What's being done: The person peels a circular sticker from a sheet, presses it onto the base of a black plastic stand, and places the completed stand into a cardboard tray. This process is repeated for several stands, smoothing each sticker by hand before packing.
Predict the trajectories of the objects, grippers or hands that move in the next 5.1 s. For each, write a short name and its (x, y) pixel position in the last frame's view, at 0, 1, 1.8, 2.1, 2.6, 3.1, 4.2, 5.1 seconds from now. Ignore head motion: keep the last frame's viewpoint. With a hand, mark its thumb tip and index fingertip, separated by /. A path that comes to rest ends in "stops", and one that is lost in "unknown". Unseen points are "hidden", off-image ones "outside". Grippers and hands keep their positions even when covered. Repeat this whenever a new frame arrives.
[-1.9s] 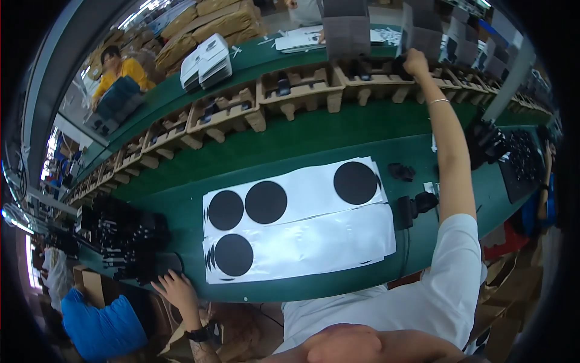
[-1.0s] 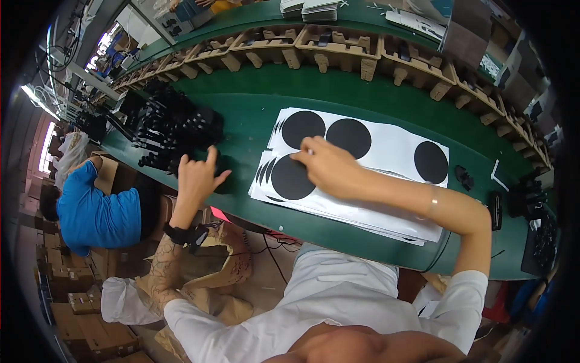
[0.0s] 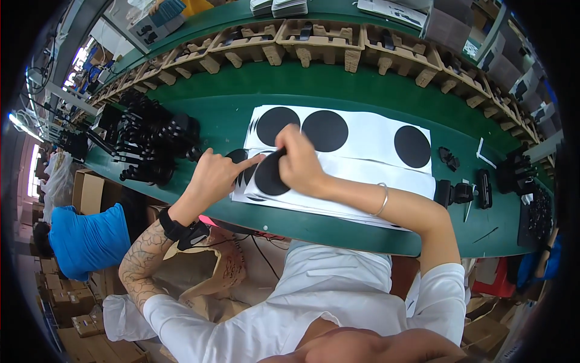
black round-base stand: (232, 162) (334, 203) (347, 202) (349, 206) (344, 199) (365, 194) (477, 66) hidden
black circular sticker: (274, 173) (341, 200) (350, 200) (347, 202) (334, 194) (343, 190) (470, 69) hidden
left hand: (230, 180)/(259, 155) (280, 201)/(299, 185) (297, 200)/(316, 183) (316, 214)/(320, 187) (334, 215)/(326, 194) (324, 191)/(336, 164) (305, 169)/(344, 138) (335, 144)/(330, 127)
right hand: (288, 156)/(281, 149) (372, 202)/(384, 200) (384, 204)/(395, 203) (385, 207)/(397, 205) (381, 187)/(398, 184) (390, 224)/(390, 215) (483, 72)/(485, 62) (459, 104)/(459, 90)

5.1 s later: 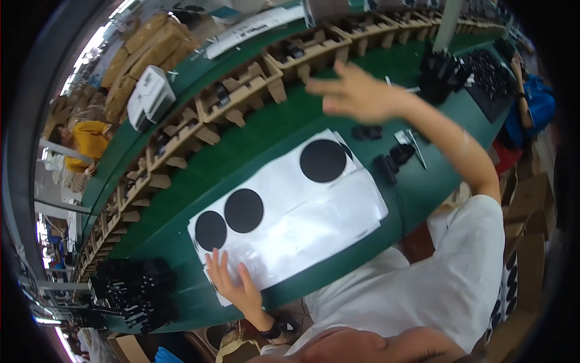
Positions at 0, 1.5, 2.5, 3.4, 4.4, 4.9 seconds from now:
black circular sticker: (244, 211) (244, 211) (244, 211) (274, 209) (362, 193) (383, 199)
left hand: (241, 267)/(229, 255) (284, 273)/(263, 265) (271, 270)/(245, 260) (279, 286)/(242, 276) (234, 288)/(212, 274) (179, 294)/(173, 291)
right hand: (331, 113)/(324, 89) (384, 150)/(389, 139) (253, 231)/(237, 234) (257, 246)/(241, 248) (381, 220)/(378, 217) (413, 221)/(413, 220)

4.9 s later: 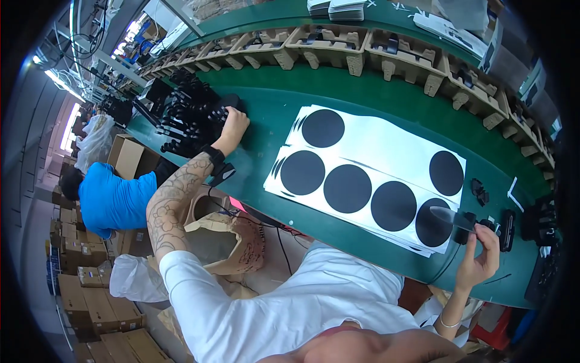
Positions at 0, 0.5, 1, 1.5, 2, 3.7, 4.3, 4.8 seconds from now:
black round-base stand: hidden (259, 100) (257, 101) (275, 110) (344, 164) (350, 190) (342, 175) (393, 170)
black circular sticker: (450, 216) (441, 215) (443, 223) (430, 219) (373, 201) (365, 201) (343, 180) (381, 168)
left hand: (235, 125)/(233, 120) (252, 153)/(248, 144) (251, 115)/(257, 100) (265, 118)/(275, 112) (282, 162)/(317, 143) (284, 195)/(324, 184) (280, 171)/(318, 156) (382, 209)/(378, 147)
right hand: (476, 233)/(479, 229) (468, 226)/(472, 223) (473, 238)/(476, 236) (463, 229)/(467, 227) (417, 204)/(424, 199) (391, 201)/(399, 201) (404, 180)/(418, 167) (432, 183)/(432, 170)

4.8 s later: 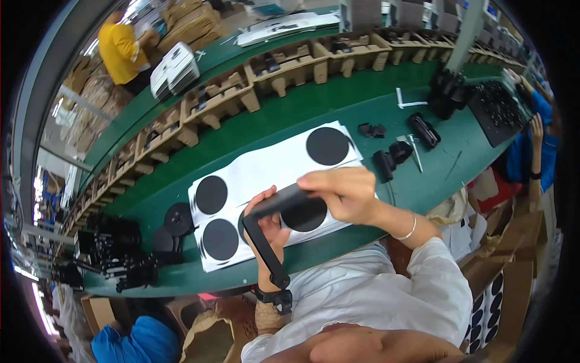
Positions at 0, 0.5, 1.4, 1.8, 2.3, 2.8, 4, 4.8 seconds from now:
black round-base stand: (276, 205) (369, 28) hidden hidden hidden hidden hidden hidden
black round-base stand: (179, 219) (179, 219) (179, 218) (172, 215) (234, 237) (243, 233) (282, 231) (271, 234)
black circular sticker: (284, 196) (374, 28) hidden hidden hidden hidden hidden hidden
black circular sticker: (304, 211) (304, 211) (304, 211) (304, 211) (295, 212) (345, 200) (294, 227) (282, 228)
left hand: (295, 235)/(256, 195) (187, 228)/(157, 227) (189, 232)/(178, 205) (186, 224)/(177, 207) (234, 254)/(226, 227) (211, 257)/(216, 224) (232, 254)/(244, 217) (243, 277)/(241, 233)
right hand: (315, 187)/(303, 182) (376, 18)/(373, 12) (377, 52)/(384, 44) (302, 213)/(286, 209) (288, 207)/(276, 202) (341, 182)/(348, 171) (316, 224)/(322, 216) (299, 215)/(306, 204)

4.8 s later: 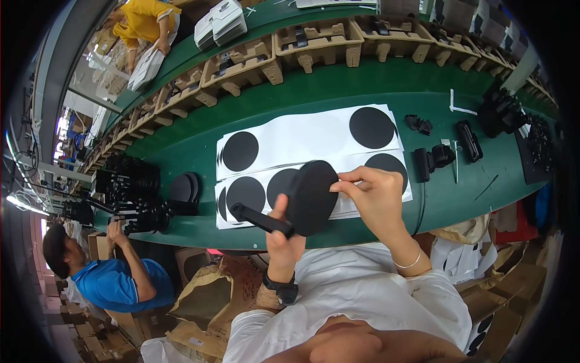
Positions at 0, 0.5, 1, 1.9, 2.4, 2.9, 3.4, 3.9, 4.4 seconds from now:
black round-base stand: (304, 201) (299, 183) (364, 83) (432, 28) (434, 31) hidden hidden hidden hidden
black round-base stand: (181, 191) (181, 191) (181, 191) (190, 175) (189, 175) (195, 177) (268, 197) (271, 199) (317, 197)
black circular sticker: (315, 197) (303, 182) (371, 84) hidden hidden hidden hidden hidden hidden
black circular sticker: (386, 173) (386, 173) (386, 173) (386, 173) (386, 173) (386, 173) (378, 173) (439, 182) (335, 200)
left hand: (266, 241)/(275, 193) (241, 198)/(271, 161) (279, 179)/(249, 152) (195, 188)/(184, 177) (191, 183)/(184, 189) (180, 182)/(183, 195) (243, 201)/(242, 215) (244, 200)/(245, 214) (282, 191)/(288, 208)
right hand: (338, 188)/(348, 178) (334, 206)/(327, 205) (406, 98)/(405, 82) (439, 25)/(435, 17) (436, 27)/(443, 31) (391, 81)/(376, 72) (368, 169)/(366, 162) (458, 178)/(460, 171) (363, 197)/(371, 189)

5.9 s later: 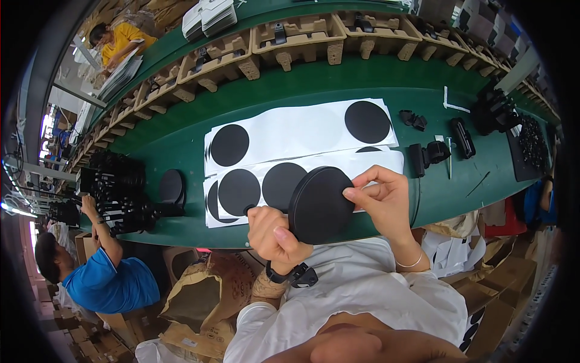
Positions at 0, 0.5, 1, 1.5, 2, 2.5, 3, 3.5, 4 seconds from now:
black round-base stand: (315, 207) (298, 202) (321, 186) (410, 10) hidden hidden hidden hidden hidden
black round-base stand: (171, 190) (171, 190) (171, 190) (171, 183) (170, 187) (173, 191) (208, 200) (218, 196) (249, 219)
black circular sticker: (325, 204) (302, 200) (320, 185) (415, 12) hidden hidden hidden hidden hidden
black circular sticker: (285, 186) (285, 186) (285, 186) (285, 186) (285, 186) (285, 186) (285, 186) (275, 192) (300, 212)
left hand: (286, 222)/(289, 231) (242, 201)/(273, 211) (308, 192)/(299, 159) (186, 200)/(180, 191) (179, 208)/(173, 198) (186, 205)/(179, 209) (200, 208)/(200, 213) (218, 201)/(212, 213) (202, 222)/(225, 232)
right hand: (347, 191)/(355, 188) (339, 200)/(356, 176) (353, 203)/(342, 198) (419, 7)/outside (422, 38)/(427, 36) (338, 157)/(324, 145) (270, 182)/(261, 170) (282, 187)/(275, 178) (337, 214)/(345, 207)

